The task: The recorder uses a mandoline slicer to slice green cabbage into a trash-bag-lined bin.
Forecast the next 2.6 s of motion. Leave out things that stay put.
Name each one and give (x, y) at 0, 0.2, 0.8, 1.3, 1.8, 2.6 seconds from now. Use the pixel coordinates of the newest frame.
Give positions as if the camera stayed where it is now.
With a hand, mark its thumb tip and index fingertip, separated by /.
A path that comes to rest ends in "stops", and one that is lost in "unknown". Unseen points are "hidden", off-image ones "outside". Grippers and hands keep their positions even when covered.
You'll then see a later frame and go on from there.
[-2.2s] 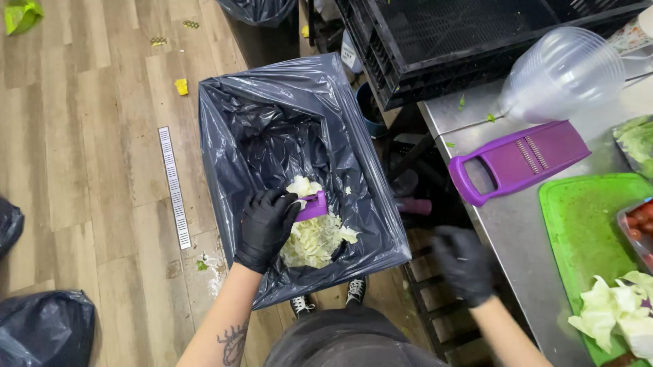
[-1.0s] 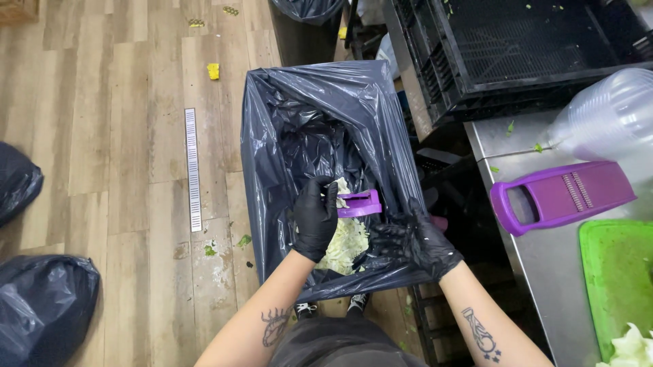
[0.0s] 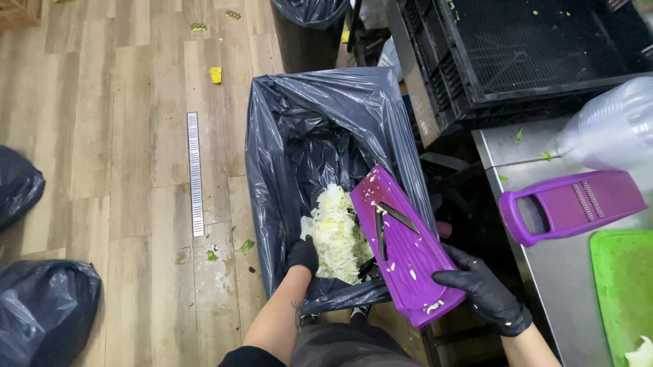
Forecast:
purple V-blade mandoline slicer: (403, 245) (404, 236) (381, 250) (405, 264) (404, 239) (396, 255)
left hand: (311, 249)/(310, 237) (311, 257)/(311, 247) (314, 242)/(308, 235) (319, 253)/(312, 247) (372, 227)/(371, 208) (378, 232)/(379, 223)
right hand: (438, 276)/(428, 248) (435, 274)/(429, 243) (417, 282)/(411, 260) (451, 287)/(439, 279) (475, 282)/(451, 277) (447, 312)/(432, 307)

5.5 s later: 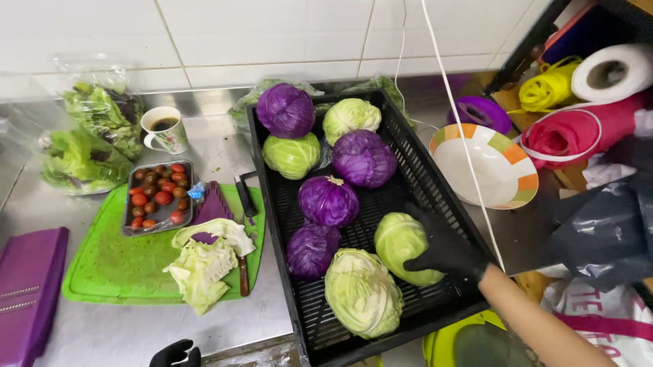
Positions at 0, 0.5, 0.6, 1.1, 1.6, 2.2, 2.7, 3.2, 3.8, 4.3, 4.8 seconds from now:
round green cabbage head: (408, 248) (410, 231) (405, 229) (366, 236) outside outside outside outside outside outside outside
right hand: (408, 268)/(410, 206) (418, 219)/(417, 198) (429, 214)/(420, 203) (416, 236)/(386, 212) outside outside outside outside outside outside outside

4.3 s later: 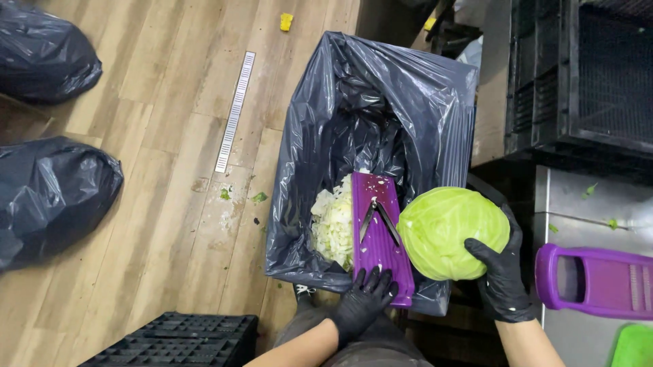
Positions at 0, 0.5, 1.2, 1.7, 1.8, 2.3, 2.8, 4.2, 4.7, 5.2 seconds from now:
purple V-blade mandoline slicer: (380, 236) (353, 229) (369, 239) (369, 240) (367, 233) (355, 234) (359, 239) (370, 232) stops
round green cabbage head: (453, 233) (435, 202) (360, 160) (361, 160) (359, 161) (371, 179) (366, 182) (342, 161) stops
left hand: (381, 303)/(393, 279) (345, 267)/(356, 247) (353, 253)/(354, 241) (356, 242)/(353, 234) (354, 234)/(353, 224) (356, 231)/(354, 224) (361, 238)/(358, 231) (356, 240)/(354, 230) (358, 244)/(356, 236) (361, 241)/(361, 230)
right hand: (468, 244)/(501, 211) (448, 205)/(476, 168) (347, 158)/(378, 131) (349, 158)/(379, 132) (349, 162)/(378, 130) (357, 171)/(378, 134) (354, 182)/(372, 140) (330, 167)/(348, 135) (328, 168)/(347, 139) (326, 170)/(342, 137)

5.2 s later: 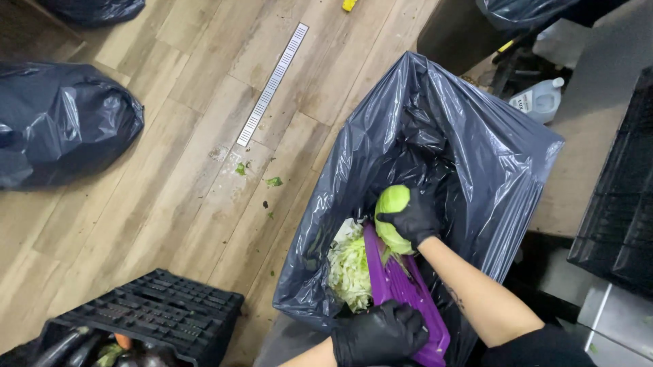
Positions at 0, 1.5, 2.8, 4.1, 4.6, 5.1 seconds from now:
purple V-blade mandoline slicer: (400, 287) (411, 313) (384, 290) (384, 284) (393, 292) (394, 297)
round green cabbage head: (398, 219) (506, 262) (416, 264) (413, 255) (410, 252) (406, 221)
left hand: (409, 343)/(412, 329) (389, 323)/(403, 308) (399, 335)/(394, 324) (399, 331)/(400, 323) (399, 332)/(401, 324) (381, 348)/(386, 337)
right hand: (379, 222)/(406, 188) (576, 271)/(526, 247) (411, 264)/(441, 224) (408, 253)/(439, 213) (402, 247)/(434, 212) (393, 213)/(430, 191)

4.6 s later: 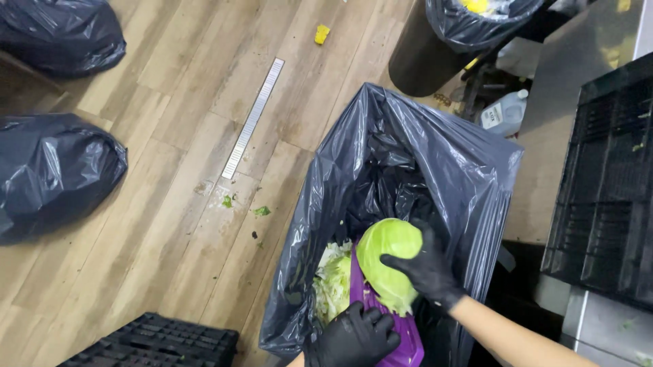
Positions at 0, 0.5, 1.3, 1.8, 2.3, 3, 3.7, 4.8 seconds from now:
purple V-blade mandoline slicer: (375, 302) (377, 307) (345, 346) (382, 362) (407, 333) (393, 325) (386, 330) (380, 325)
round green cabbage head: (391, 261) (387, 231) (456, 261) (460, 267) (455, 269) (462, 271) (384, 260) (382, 253)
left hand: (383, 342)/(385, 334) (367, 360)/(371, 348) (311, 358)/(313, 330) outside/(364, 361) (383, 334)/(393, 322) (384, 354)/(389, 336) outside (390, 361)/(391, 346)
right hand: (382, 256)/(412, 220) (374, 223)/(408, 199) (472, 253)/(477, 232) (514, 265)/(488, 248) (514, 269)/(471, 252) (527, 273)/(487, 253) (375, 255)/(413, 227) (374, 252)/(408, 228)

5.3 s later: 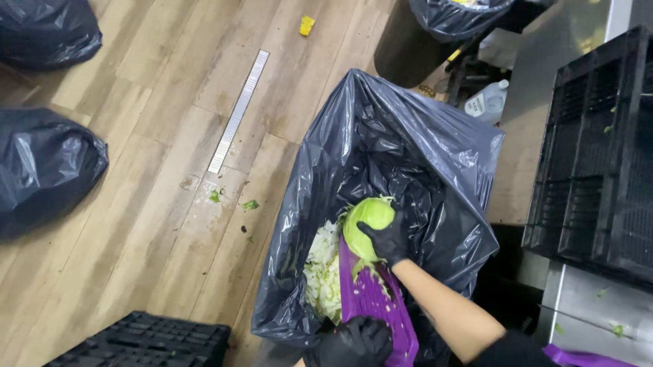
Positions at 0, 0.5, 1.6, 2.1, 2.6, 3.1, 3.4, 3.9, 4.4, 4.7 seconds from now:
purple V-blade mandoline slicer: (373, 298) (372, 303) (391, 320) (383, 326) (366, 315) (368, 316) (377, 308) (374, 308) (359, 305) (370, 304)
round green cabbage head: (369, 228) (370, 231) (427, 250) (388, 271) (418, 314) (404, 288) (382, 245) (380, 257) (391, 282) (374, 247)
left hand: (380, 340)/(377, 325) (371, 349)/(375, 331) (369, 325)/(381, 313) (376, 355)/(377, 338) (375, 354)/(375, 339) (374, 350)/(370, 340) (372, 350)/(368, 343) (370, 340)/(368, 332) (369, 334)/(364, 331) (365, 340)/(359, 334)
right hand: (359, 229)/(392, 207) (358, 228)/(391, 206) (475, 238)/(440, 232) (385, 270)/(411, 242) (418, 304)/(426, 257) (399, 288)/(409, 238) (375, 254)/(392, 217) (377, 260)/(387, 219) (382, 285)/(381, 232) (367, 255)/(380, 216)

